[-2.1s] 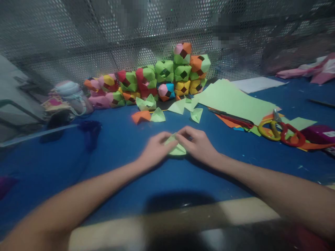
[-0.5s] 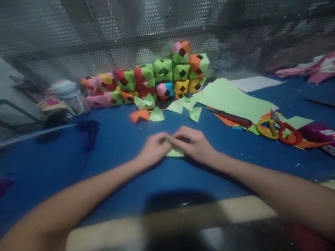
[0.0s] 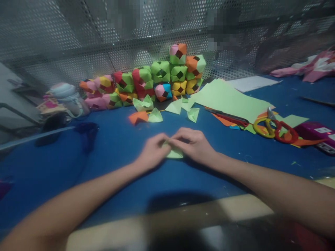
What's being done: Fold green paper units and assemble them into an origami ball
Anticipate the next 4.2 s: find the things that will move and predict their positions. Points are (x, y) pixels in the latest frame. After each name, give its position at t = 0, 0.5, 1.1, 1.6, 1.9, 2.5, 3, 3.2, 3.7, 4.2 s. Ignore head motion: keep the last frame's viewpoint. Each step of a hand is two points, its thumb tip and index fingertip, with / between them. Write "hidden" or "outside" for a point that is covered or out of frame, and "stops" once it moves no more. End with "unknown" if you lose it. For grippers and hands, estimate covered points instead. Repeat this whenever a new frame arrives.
light green folded paper unit: (174, 150) (171, 141) (209, 89) (205, 91) (189, 111) (174, 139) (185, 118) stops
light green folded paper unit: (193, 114) (193, 114) (191, 113) (185, 114) (167, 126) (168, 133) (167, 132) (167, 133) (166, 133) (167, 130)
left hand: (171, 145)/(171, 147) (171, 141)/(168, 133) (197, 109)/(187, 106) (185, 114)/(184, 115) (169, 126)/(166, 124) (166, 128)/(169, 128) (166, 129)/(169, 126) (169, 131)/(169, 127) (167, 132)/(167, 126) (166, 129)/(169, 128)
right hand: (170, 141)/(171, 145) (174, 134)/(174, 139) (216, 86)/(216, 92) (213, 89)/(211, 95) (194, 108)/(195, 114) (174, 134)/(175, 140) (188, 114)/(190, 119) (186, 117)/(188, 122) stops

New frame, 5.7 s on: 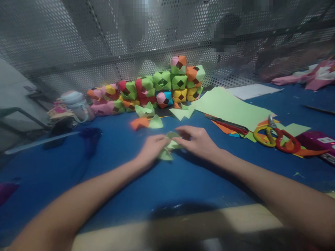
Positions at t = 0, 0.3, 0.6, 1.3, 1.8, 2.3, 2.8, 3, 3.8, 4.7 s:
light green folded paper unit: (174, 141) (175, 138) (180, 132) (177, 138) (176, 142) (174, 141) (174, 140) (173, 141) (174, 139) (185, 124)
light green folded paper unit: (166, 154) (166, 154) (166, 145) (172, 145) (170, 147) (170, 144) (169, 143) (169, 144) (167, 140) (164, 137)
left hand: (171, 140)/(172, 144) (172, 138)/(172, 144) (165, 136)/(168, 135) (170, 140)/(167, 140) (171, 140)/(172, 135) (171, 141)/(170, 135) (170, 140)/(169, 136) (169, 140)/(170, 137) (164, 131)/(166, 131) (164, 136)/(162, 133)
right hand: (174, 139)/(174, 136) (180, 135)/(179, 139) (184, 129)/(183, 133) (181, 136)/(182, 137) (177, 139)/(177, 141) (177, 136)/(179, 139) (179, 136)/(183, 140) (178, 138)/(183, 142) (179, 133)/(179, 136) (191, 125)/(190, 122)

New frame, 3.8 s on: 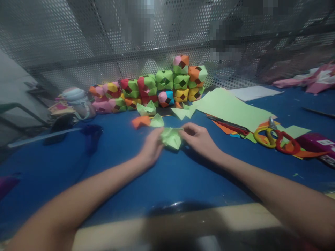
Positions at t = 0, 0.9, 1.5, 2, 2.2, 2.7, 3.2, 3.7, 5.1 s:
light green folded paper unit: (175, 137) (186, 123) (177, 139) (171, 137) (173, 139) (174, 140) (173, 142) (173, 144) (175, 148)
light green folded paper unit: (169, 139) (165, 135) (172, 142) (167, 139) (169, 142) (170, 143) (169, 143) (169, 145) (171, 149)
left hand: (166, 130)/(168, 130) (165, 134)/(163, 132) (174, 139)/(172, 136) (170, 136)/(168, 131) (170, 137)/(170, 134) (172, 139)/(168, 138) (171, 141)/(170, 135) (170, 141)/(172, 138) (170, 145)/(169, 145)
right hand: (180, 132)/(181, 135) (192, 124)/(191, 122) (175, 136)/(179, 136) (174, 134)/(179, 137) (178, 137)/(181, 139) (179, 137)/(181, 141) (177, 139)/(180, 142) (174, 139)/(177, 139) (175, 142)/(176, 147)

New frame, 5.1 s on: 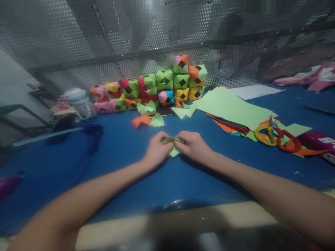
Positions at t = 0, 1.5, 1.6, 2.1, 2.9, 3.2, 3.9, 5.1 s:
light green folded paper unit: (175, 146) (177, 148) (177, 148) (177, 142) (173, 138) (174, 139) (176, 140) (177, 143)
light green folded paper unit: (172, 148) (173, 149) (173, 149) (173, 144) (169, 139) (170, 140) (172, 141) (173, 144)
left hand: (171, 144)/(169, 144) (174, 141)/(175, 144) (175, 141)/(176, 144) (174, 138)/(172, 141) (170, 133)/(170, 133) (172, 135)/(172, 133) (170, 138)/(171, 136) (174, 140)/(175, 140)
right hand: (176, 141)/(176, 146) (176, 139)/(174, 143) (176, 139)/(174, 144) (180, 133)/(178, 137) (178, 136)/(181, 140) (179, 136)/(184, 141) (179, 135)/(182, 140) (182, 135)/(184, 139)

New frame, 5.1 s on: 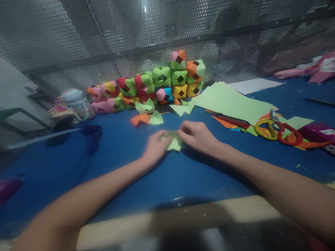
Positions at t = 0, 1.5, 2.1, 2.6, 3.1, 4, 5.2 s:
light green folded paper unit: (176, 140) (174, 140) (171, 137) (170, 137) (172, 138) (168, 135) (174, 138)
light green folded paper unit: (172, 142) (170, 141) (166, 138) (166, 137) (168, 139) (164, 136) (170, 138)
left hand: (173, 137)/(174, 137) (171, 140)/(169, 140) (166, 138)/(165, 136) (165, 137)/(164, 136) (170, 138)/(166, 139) (166, 134)/(164, 134) (173, 136)/(170, 135)
right hand: (181, 132)/(183, 136) (175, 138)/(176, 142) (176, 135)/(179, 142) (175, 136)/(184, 143) (176, 134)/(180, 142) (173, 129)/(176, 134) (176, 132)/(177, 137)

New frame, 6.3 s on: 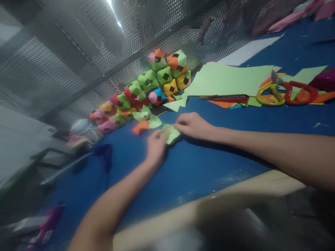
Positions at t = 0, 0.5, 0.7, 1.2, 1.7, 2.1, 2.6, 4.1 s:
light green folded paper unit: (173, 134) (175, 133) (175, 132) (155, 177) (149, 194) (147, 158) (163, 139) (167, 141)
light green folded paper unit: (169, 135) (171, 135) (172, 136) (153, 180) (145, 197) (143, 161) (159, 141) (164, 143)
dark blue hot glue gun: (104, 153) (104, 153) (104, 153) (105, 155) (110, 148) (159, 130) (181, 125) (179, 136)
left hand: (169, 131)/(169, 131) (171, 132)/(171, 134) (169, 130)/(170, 134) (147, 169)/(151, 172) (141, 184)/(146, 189) (142, 156)/(144, 159) (160, 138)/(160, 140) (163, 139)/(166, 138)
right hand: (175, 125)/(178, 130) (177, 118)/(182, 129) (164, 129)/(170, 135) (103, 165)/(114, 158) (114, 155)/(115, 155) (160, 142)/(165, 148) (182, 135)/(182, 137) (182, 140)/(183, 141)

